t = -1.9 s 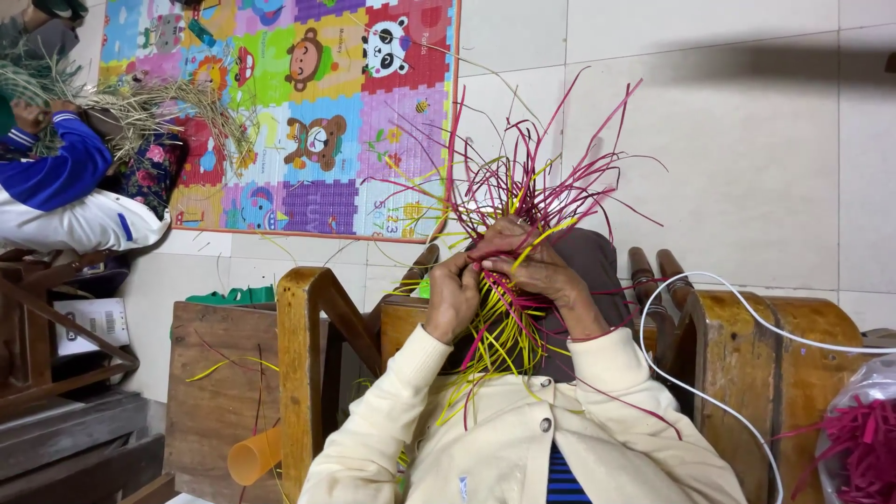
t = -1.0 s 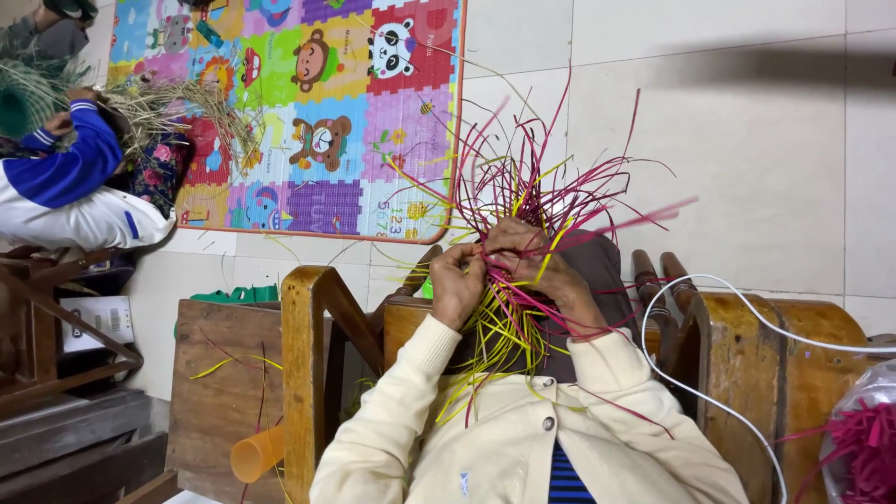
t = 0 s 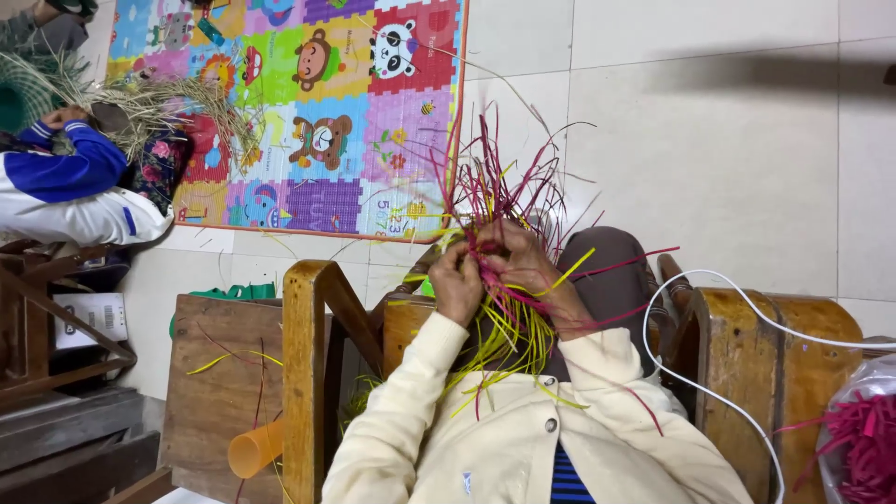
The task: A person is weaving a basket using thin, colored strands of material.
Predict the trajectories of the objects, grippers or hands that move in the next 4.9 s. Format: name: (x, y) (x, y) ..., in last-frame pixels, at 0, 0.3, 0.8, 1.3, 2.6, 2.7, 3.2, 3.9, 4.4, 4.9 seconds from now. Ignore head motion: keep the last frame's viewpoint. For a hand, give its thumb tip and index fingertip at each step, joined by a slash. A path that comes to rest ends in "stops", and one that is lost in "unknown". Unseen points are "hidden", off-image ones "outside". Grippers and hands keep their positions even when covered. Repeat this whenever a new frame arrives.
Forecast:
left hand: (468, 256)/(472, 246) (474, 275)/(481, 269) (481, 262)/(490, 264) (478, 261)/(486, 268) (483, 262)/(488, 256) (488, 260)/(490, 259) stops
right hand: (479, 256)/(475, 245) (484, 274)/(474, 266) (485, 265)/(482, 265) (485, 263)/(483, 263) (491, 251)/(499, 253) (490, 255)/(497, 258) (502, 237)/(500, 234) (495, 251)/(495, 256) (498, 253)/(497, 252) (497, 241)/(494, 240)

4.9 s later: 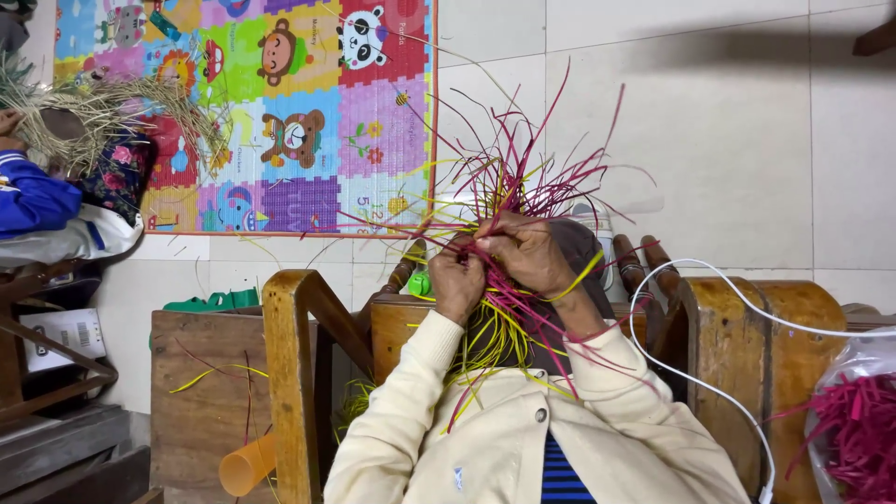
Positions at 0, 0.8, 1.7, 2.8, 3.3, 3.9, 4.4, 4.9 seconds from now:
pink and yellow partly woven basket: (496, 269) (494, 264) (482, 258) (475, 258) (478, 262) (477, 264) (479, 262) (484, 261)
left hand: (473, 252)/(476, 250) (475, 258)/(476, 264) (475, 273)/(460, 267) (478, 258)/(466, 246) (481, 252)/(471, 246) (462, 250)/(466, 251) (462, 247)/(467, 246) (468, 256)/(470, 256)
right hand: (479, 240)/(476, 238) (481, 263)/(469, 271) (503, 237)/(496, 228) (487, 245)/(489, 241) (480, 242)/(485, 236) (468, 246)/(463, 245) (473, 236)/(471, 241) (471, 283)/(468, 291)

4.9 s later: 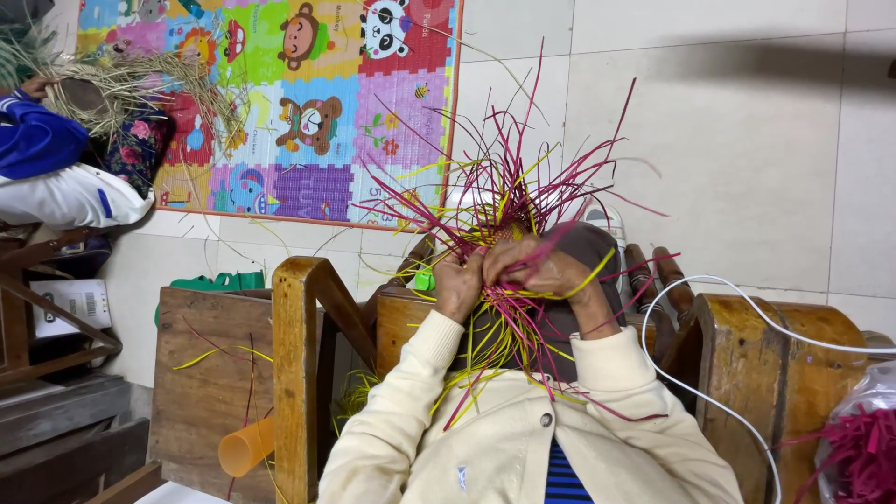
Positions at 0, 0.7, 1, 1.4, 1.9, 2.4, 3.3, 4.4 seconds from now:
right hand: (487, 286)/(483, 293) (499, 317)/(498, 315) (499, 317)/(498, 313) (530, 243)/(521, 240) (523, 244)/(519, 241) (514, 245)/(515, 243) (522, 238)/(515, 234) (504, 254)/(501, 247)

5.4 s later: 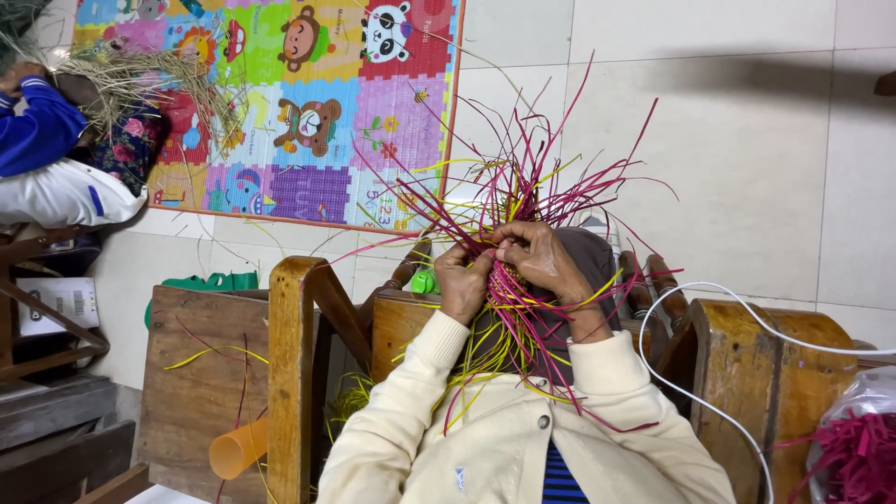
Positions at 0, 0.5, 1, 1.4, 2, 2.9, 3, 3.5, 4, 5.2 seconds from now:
left hand: (495, 250)/(493, 241) (494, 249)/(487, 241) (487, 238)/(488, 238) (482, 243)/(483, 254) (486, 251)/(489, 243) (495, 245)/(485, 242) (496, 253)/(484, 247) (478, 253)/(482, 260) (487, 250)/(491, 249) (493, 248)/(499, 242)
right hand: (500, 251)/(491, 243) (503, 242)/(498, 239) (502, 239)/(497, 236) (498, 235)/(497, 234) (496, 245)/(485, 238) (440, 319)/(435, 328) (445, 344)/(445, 345) (484, 317)/(471, 307) (496, 239)/(500, 235) (494, 269)/(490, 246)

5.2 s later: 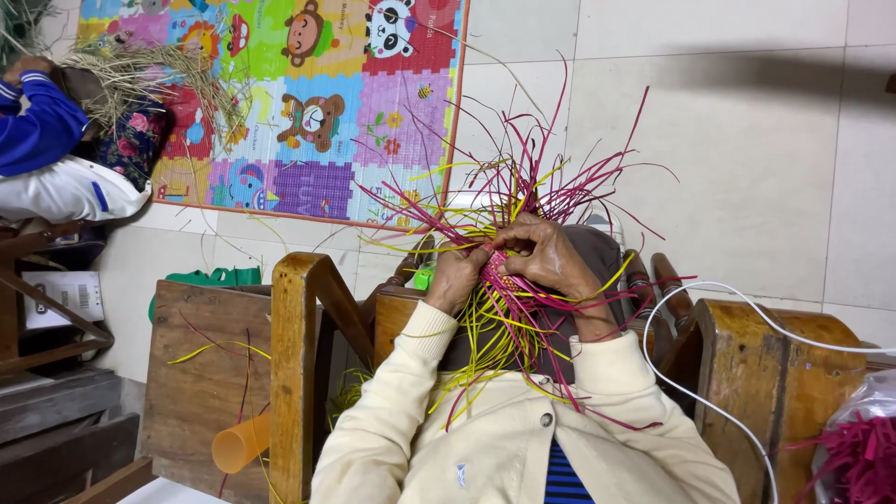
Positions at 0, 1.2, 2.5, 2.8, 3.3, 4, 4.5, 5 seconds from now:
left hand: (496, 245)/(502, 239) (494, 251)/(497, 244) (473, 258)/(478, 256) (474, 260)/(477, 261) (475, 259)/(487, 259) (480, 263)/(488, 265) (492, 263)/(495, 267) (489, 258)/(494, 258)
right hand: (497, 266)/(494, 244) (501, 262)/(496, 258) (539, 271)/(544, 278) (519, 267)/(500, 250) (484, 264)/(479, 256) (481, 258)/(477, 254) (498, 276)/(482, 257) (499, 251)/(493, 239)

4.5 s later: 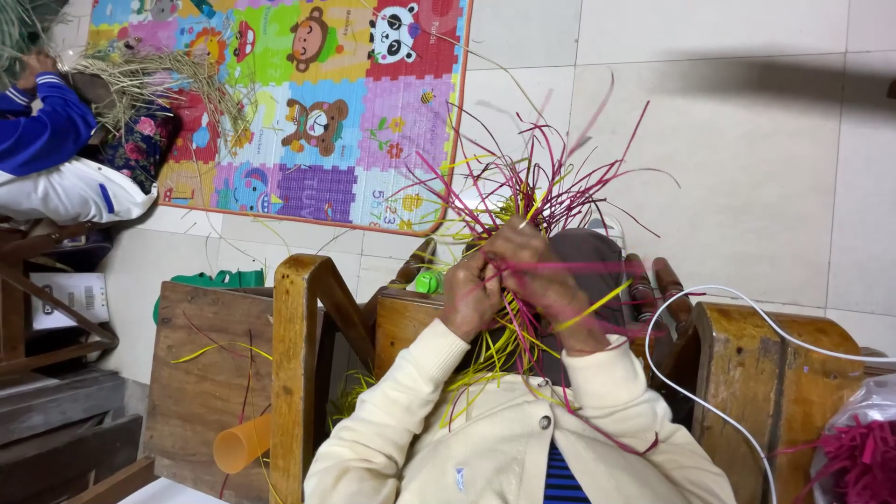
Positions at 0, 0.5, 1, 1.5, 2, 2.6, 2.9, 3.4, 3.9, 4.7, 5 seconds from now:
left hand: (493, 267)/(496, 270) (489, 261)/(494, 262) (494, 253)/(502, 247) (492, 254)/(501, 253) (492, 257)/(498, 256) (503, 257)/(506, 249) (497, 252)/(501, 252) (509, 245)/(515, 262) (505, 252)/(509, 259) (509, 248)/(514, 258) (515, 249)/(521, 246)
right hand: (498, 279)/(482, 261) (500, 254)/(493, 243) (501, 251)/(498, 249) (502, 252)/(499, 262) (499, 251)/(499, 252) (506, 251)/(496, 245) (503, 253)/(504, 251) (518, 254)/(515, 252) (514, 253)/(512, 251) (515, 258)/(514, 259) (512, 241)/(510, 241)

